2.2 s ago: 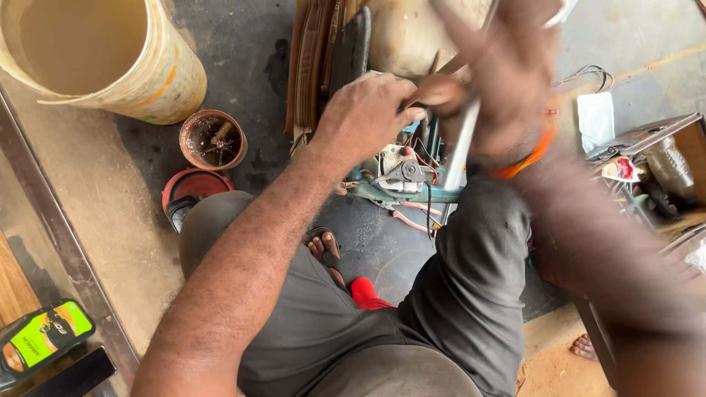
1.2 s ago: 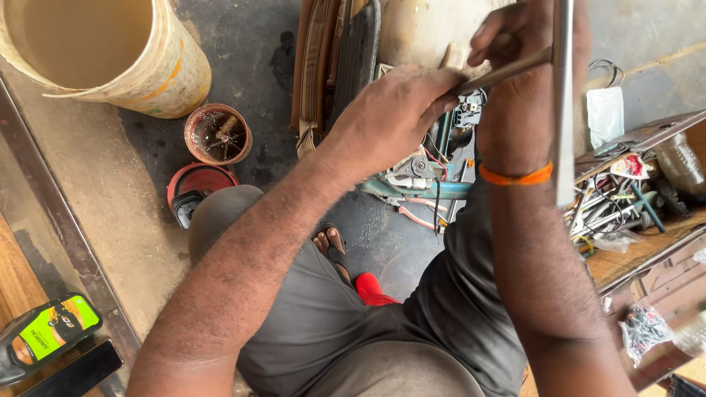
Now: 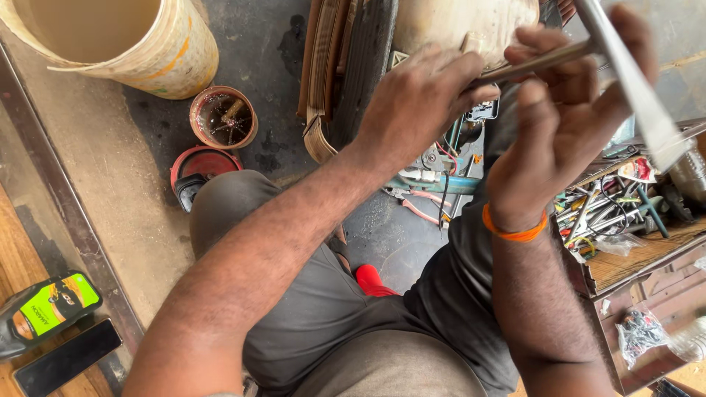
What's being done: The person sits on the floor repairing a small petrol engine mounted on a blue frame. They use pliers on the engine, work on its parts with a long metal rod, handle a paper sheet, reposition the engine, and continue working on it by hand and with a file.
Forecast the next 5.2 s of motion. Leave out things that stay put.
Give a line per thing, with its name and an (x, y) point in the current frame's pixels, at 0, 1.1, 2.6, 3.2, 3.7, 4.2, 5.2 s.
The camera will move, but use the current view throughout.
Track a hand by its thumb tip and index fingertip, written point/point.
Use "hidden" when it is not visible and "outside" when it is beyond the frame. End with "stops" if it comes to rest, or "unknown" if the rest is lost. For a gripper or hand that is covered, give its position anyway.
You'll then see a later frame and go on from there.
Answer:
metal T-handle socket wrench: (535, 64) (478, 92) (478, 98) (497, 71) (485, 79) (452, 173) (430, 235)
blue sprayer frame with white tank: (441, 83) (441, 83) (441, 83) (441, 83) (441, 83) (441, 83) (458, 81)
small petrol engine with pump: (472, 124) (472, 124) (472, 124) (472, 124) (472, 124) (472, 124) (490, 111)
left hand: (497, 93)/(471, 67) (418, 124)/(436, 95) (422, 122)/(426, 99) (421, 126)/(425, 97) (422, 126)/(425, 97) (420, 124)/(431, 97) (421, 121)/(430, 91)
right hand: (578, 71)/(542, 85) (494, 66)/(455, 67) (553, 45)/outside (551, 55)/(535, 52) outside/(590, 31) unknown

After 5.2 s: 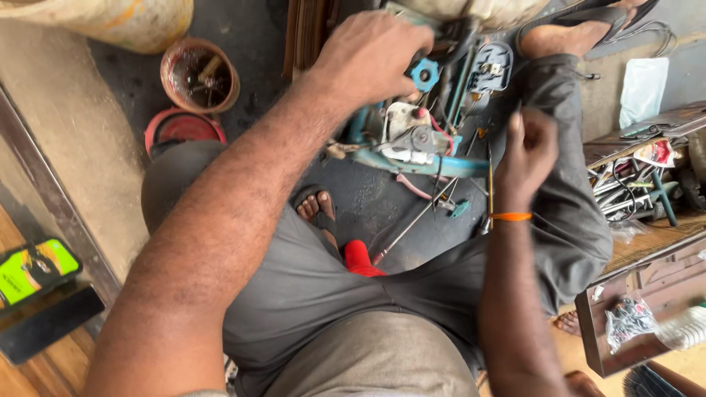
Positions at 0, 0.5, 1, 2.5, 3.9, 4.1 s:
blue sprayer frame with white tank: (430, 44) (414, 32) (422, 30) (437, 27) (442, 18) (441, 20)
small petrol engine with pump: (480, 83) hidden hidden (481, 58) (478, 85) (475, 86)
valve with blue knob: (424, 75) hidden hidden hidden (476, 67) (462, 69)
right hand: (508, 116)/(514, 115) (405, 90)/(399, 65) (414, 86)/(404, 69) (434, 112)/(407, 97) (493, 65)/(501, 44) (472, 75)/(484, 56)

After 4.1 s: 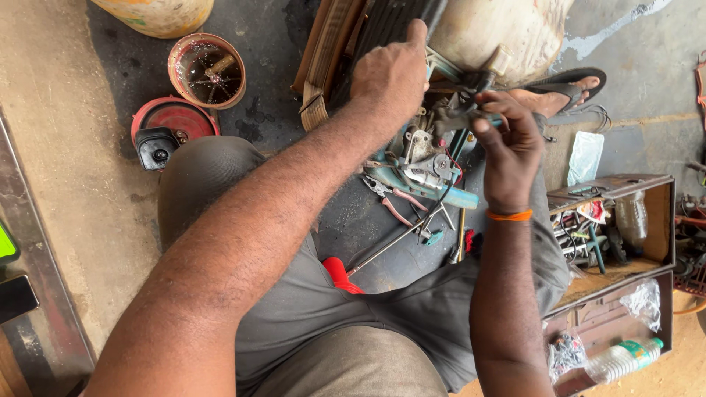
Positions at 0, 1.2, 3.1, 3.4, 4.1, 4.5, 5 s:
blue sprayer frame with white tank: (452, 72) (457, 82) (453, 79) (453, 79) (453, 79) (438, 78) (411, 53)
small petrol engine with pump: (469, 132) (478, 124) (477, 126) (477, 126) (477, 126) (470, 132) (462, 108)
valve with blue knob: (466, 116) (483, 133) (474, 112) (474, 112) (474, 112) (474, 112) (433, 69)
left hand: (424, 78)/(412, 34) (411, 91)/(399, 57) (221, 66)/(224, 63) (205, 119)/(199, 117) (420, 117)/(365, 51) (389, 118)/(362, 62) (357, 82)/(342, 65)
right hand: (479, 123)/(491, 109) (502, 129)/(497, 113) (497, 207)/(497, 203) (483, 199)/(483, 194) (481, 139)/(463, 151) (476, 130)/(444, 130) (467, 115)/(451, 111)

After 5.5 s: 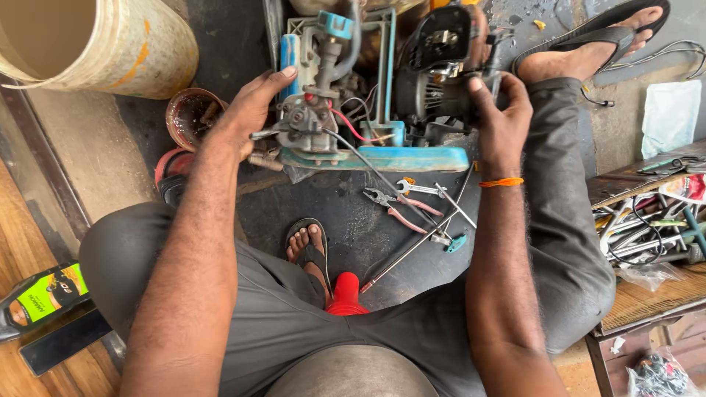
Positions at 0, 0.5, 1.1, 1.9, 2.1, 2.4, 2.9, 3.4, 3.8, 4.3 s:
small petrol engine with pump: (441, 83) (438, 77) (430, 74) (449, 86) (447, 84) (450, 84) (429, 93) (428, 98) (425, 99) (433, 98)
valve with blue knob: (330, 44) (321, 38) (308, 36) (329, 39) (330, 37) (342, 37) (300, 48) (291, 50) (286, 49) (275, 40)
left hand: (287, 72)/(300, 77) (357, 75)/(303, 29) (315, 71)/(291, 41) (334, 79)/(312, 53) (338, 79)/(306, 49) (344, 66)/(320, 51) (401, 83)/(356, 62) (387, 55)/(333, 71) (377, 74)/(343, 66) (358, 67)/(327, 86)
right hand: (474, 84)/(484, 76) (465, 88)/(479, 81) (470, 79)/(495, 72) (479, 93)/(469, 90) (483, 86)/(468, 90) (469, 85)/(460, 82) (449, 101)/(461, 84) (448, 100)/(464, 85) (450, 99)/(455, 86) (460, 109)/(454, 86)

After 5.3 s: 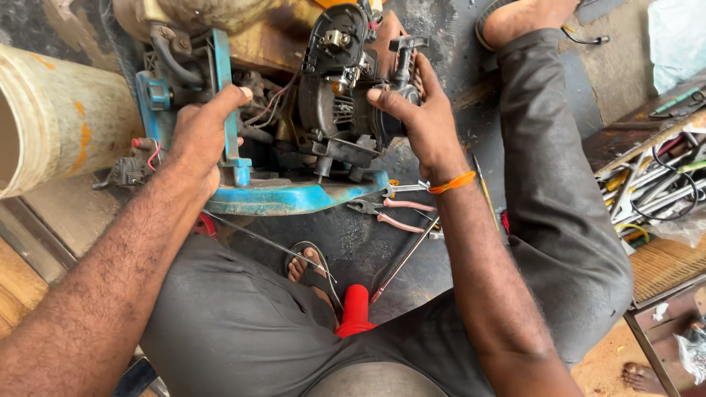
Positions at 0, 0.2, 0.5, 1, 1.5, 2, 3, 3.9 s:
blue sprayer frame with white tank: (243, 72) (229, 75) (220, 89) (221, 83) (275, 98) (286, 117) (278, 121) (275, 111)
small petrol engine with pump: (347, 97) (338, 93) (336, 95) (335, 83) (340, 73) (307, 103) (338, 95) (348, 77)
valve with blue knob: (160, 95) (153, 96) (137, 101) (143, 98) hidden hidden hidden hidden
left hand: (243, 95)/(242, 113) (232, 97)/(236, 104) (216, 93)/(224, 101) (216, 86)/(228, 88) (253, 130)/(286, 127) (256, 141)/(290, 140) (256, 145)/(263, 157) (234, 134)/(259, 135)
right hand: (377, 96)/(408, 54) (377, 80)/(409, 50) (424, 99)/(393, 113) (421, 103)/(369, 96) (434, 65)/(398, 73) (380, 96)/(386, 93) (402, 61)/(381, 63) (418, 51)/(382, 49)

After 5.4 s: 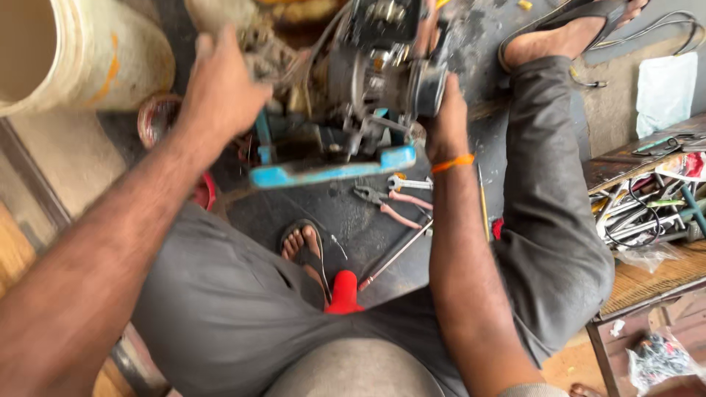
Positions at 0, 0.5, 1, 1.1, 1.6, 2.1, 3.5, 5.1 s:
blue sprayer frame with white tank: (314, 88) (314, 88) (314, 88) (314, 88) (314, 88) (314, 88) (348, 63) hidden
small petrol engine with pump: (370, 72) (369, 69) (461, 156) (473, 362) (465, 228) (444, 226) (448, 244) (434, 237)
left hand: (271, 91)/(238, 27) (267, 40)/(238, 20) unknown
right hand: (448, 75)/(427, 75) (452, 53)/(410, 52) (692, 153)/(622, 107) outside (581, 199)/(529, 189) (516, 184)/(509, 206) outside (467, 210)/(521, 200)

